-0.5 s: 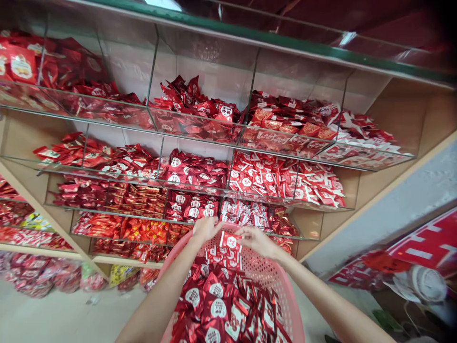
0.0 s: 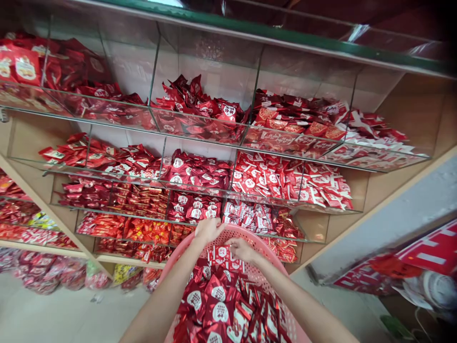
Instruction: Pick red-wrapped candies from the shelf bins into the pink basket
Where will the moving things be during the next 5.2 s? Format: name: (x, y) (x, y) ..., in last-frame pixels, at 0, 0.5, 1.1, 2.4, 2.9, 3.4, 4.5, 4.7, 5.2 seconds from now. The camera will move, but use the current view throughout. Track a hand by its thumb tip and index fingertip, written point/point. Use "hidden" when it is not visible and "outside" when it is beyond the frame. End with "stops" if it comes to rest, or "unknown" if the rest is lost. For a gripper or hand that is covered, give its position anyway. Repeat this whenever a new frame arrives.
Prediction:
pink plastic basket: (227, 293) (226, 282) (225, 272) (229, 281) (226, 286) (227, 290) (227, 270) stops
red-and-white wrapped candy: hidden hidden hidden (241, 209) (233, 228) (232, 243) hidden hidden hidden
right hand: (229, 248)/(224, 247) (236, 233)/(234, 233) (254, 187)/(245, 176) (250, 204)/(246, 199) (238, 227)/(241, 233) (237, 241)/(241, 247) (274, 181)/(267, 169) (270, 183)/(264, 171) (266, 177)/(265, 166)

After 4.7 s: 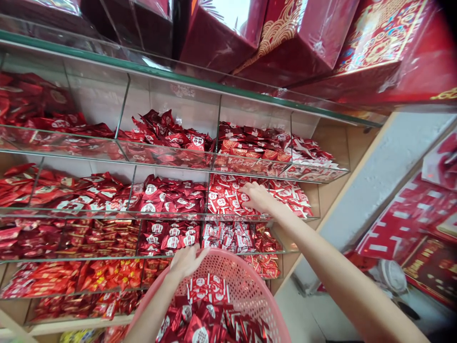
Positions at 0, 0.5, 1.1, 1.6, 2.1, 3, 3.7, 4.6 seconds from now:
pink plastic basket: (211, 307) (211, 308) (212, 330) (212, 332) (208, 312) (209, 305) (210, 309) (212, 327)
red-and-white wrapped candy: hidden (245, 194) (241, 230) (234, 288) hidden hidden hidden hidden
red-and-white wrapped candy: hidden hidden hidden hidden hidden (264, 199) (243, 227) hidden
right hand: (244, 203)/(238, 192) (239, 198)/(238, 187) (245, 229)/(241, 221) (234, 295)/(233, 281) (231, 286)/(228, 276) (264, 202)/(266, 206) (260, 236)/(253, 232) unknown

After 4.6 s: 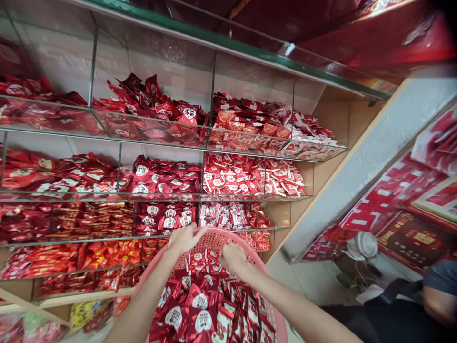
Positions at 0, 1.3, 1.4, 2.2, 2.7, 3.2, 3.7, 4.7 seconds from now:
pink plastic basket: (210, 293) (212, 278) (211, 281) (210, 290) (210, 274) (210, 280) (214, 286) (212, 291)
red-and-white wrapped candy: hidden (230, 174) (234, 175) (206, 253) hidden hidden hidden hidden
red-and-white wrapped candy: hidden hidden hidden hidden hidden (228, 181) (239, 178) (216, 248)

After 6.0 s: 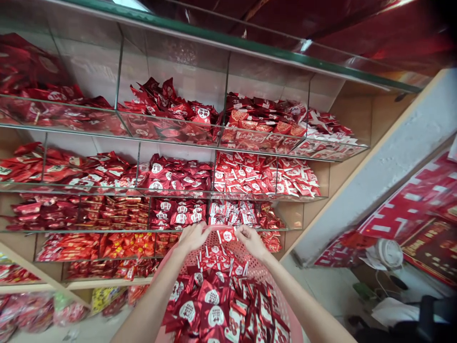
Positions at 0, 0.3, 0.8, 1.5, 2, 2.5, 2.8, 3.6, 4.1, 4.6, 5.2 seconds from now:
pink plastic basket: (225, 291) (226, 296) (228, 301) (230, 297) (231, 295) (231, 293) (231, 288) (228, 285) (231, 274) (237, 271) (238, 268)
red-and-white wrapped candy: (226, 235) (223, 238) (222, 241) (222, 242) (221, 241) (236, 244) (242, 248) (243, 260) hidden hidden hidden
left hand: (212, 227)/(205, 232) (209, 229)/(210, 228) (213, 236)/(213, 238) (213, 234)/(213, 237) (212, 233)/(212, 236) (213, 230)/(212, 227) (215, 230)/(214, 224) (213, 230)/(212, 224) (217, 228)/(216, 222) (219, 230)/(218, 223) (220, 231)/(218, 225)
right hand: (235, 230)/(239, 236) (232, 233)/(235, 238) (232, 237)/(234, 242) (231, 231)/(235, 241) (230, 234)/(228, 239) (242, 237)/(245, 243) (248, 241)/(251, 247) (244, 250)/(251, 250) (251, 251)/(255, 250) (278, 182)/(275, 180) (270, 173)/(266, 175)

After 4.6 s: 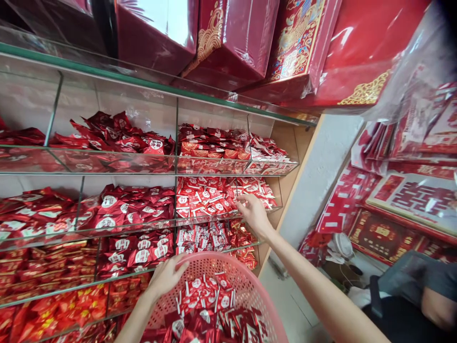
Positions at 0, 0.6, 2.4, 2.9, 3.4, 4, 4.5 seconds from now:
pink plastic basket: (210, 308) (211, 304) (205, 327) (205, 325) (209, 304) (211, 294) (211, 296)
red-and-white wrapped candy: hidden (230, 192) (208, 279) (203, 281) hidden hidden hidden
right hand: (238, 203)/(236, 200) (232, 193)/(229, 195) (218, 273)/(212, 271) (215, 274)/(211, 270) (224, 240)/(224, 245) (226, 208)/(231, 209) (226, 206)/(230, 201)

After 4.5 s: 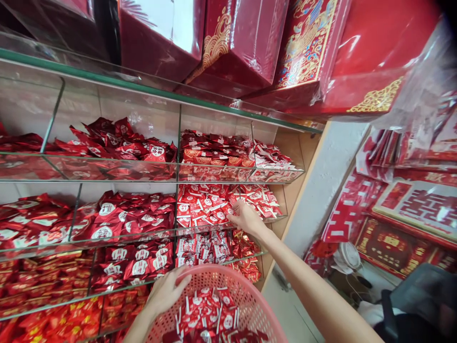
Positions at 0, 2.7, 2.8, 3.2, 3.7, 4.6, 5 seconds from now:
pink plastic basket: (213, 314) outside outside (212, 326) (215, 328) outside outside
red-and-white wrapped candy: hidden hidden hidden hidden hidden (225, 273) (219, 284)

